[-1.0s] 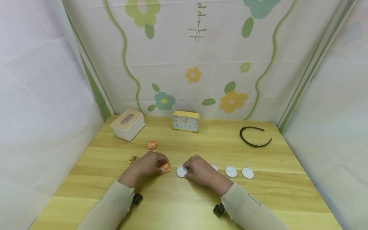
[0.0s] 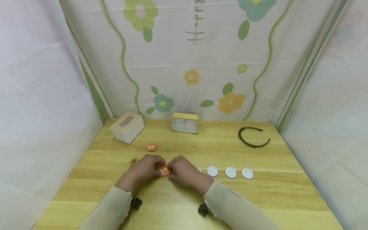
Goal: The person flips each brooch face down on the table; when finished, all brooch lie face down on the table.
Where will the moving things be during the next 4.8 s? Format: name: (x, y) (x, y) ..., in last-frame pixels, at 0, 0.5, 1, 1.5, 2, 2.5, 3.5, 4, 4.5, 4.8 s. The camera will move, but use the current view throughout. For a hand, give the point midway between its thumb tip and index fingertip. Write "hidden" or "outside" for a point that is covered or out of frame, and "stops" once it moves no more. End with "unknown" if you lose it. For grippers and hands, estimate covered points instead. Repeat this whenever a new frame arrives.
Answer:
orange round brooch with white back: (152, 147) (152, 147) (152, 147) (152, 147) (152, 147) (152, 147) (152, 147) (152, 155) (151, 167) (151, 169)
left hand: (163, 171) (163, 173) (162, 168) (162, 167) (163, 172) (164, 174) (150, 147) (150, 156) (150, 169) (149, 170)
right hand: (168, 175) (166, 174) (166, 169) (165, 168) (167, 174) stops

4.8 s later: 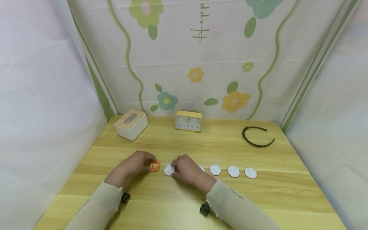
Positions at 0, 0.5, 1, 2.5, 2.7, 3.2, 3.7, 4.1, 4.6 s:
left hand: (153, 168) (152, 168) (152, 166) (150, 168) (151, 170) (151, 169) (135, 158) (134, 160) (138, 167)
right hand: (171, 173) (165, 170) (156, 173) (154, 168) (155, 171) stops

